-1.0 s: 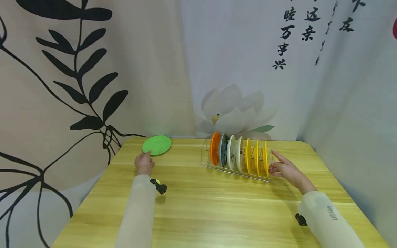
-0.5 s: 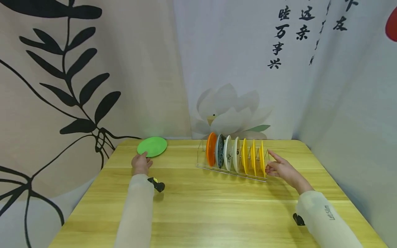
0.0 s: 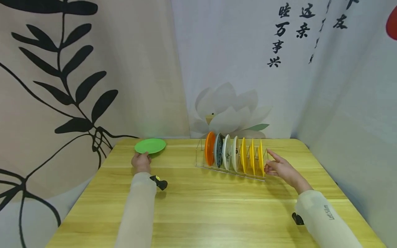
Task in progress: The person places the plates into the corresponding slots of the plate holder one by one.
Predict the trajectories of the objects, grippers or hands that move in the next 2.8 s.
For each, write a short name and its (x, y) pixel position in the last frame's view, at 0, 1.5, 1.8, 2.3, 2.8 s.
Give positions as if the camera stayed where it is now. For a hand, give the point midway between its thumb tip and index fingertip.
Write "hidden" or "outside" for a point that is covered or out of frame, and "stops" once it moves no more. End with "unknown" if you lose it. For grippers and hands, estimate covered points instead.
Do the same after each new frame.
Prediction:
green plastic plate: (150, 146) (157, 140) (167, 135) (183, 133) (194, 134)
left hand: (143, 151) (139, 136) (149, 131) (167, 126) (181, 127)

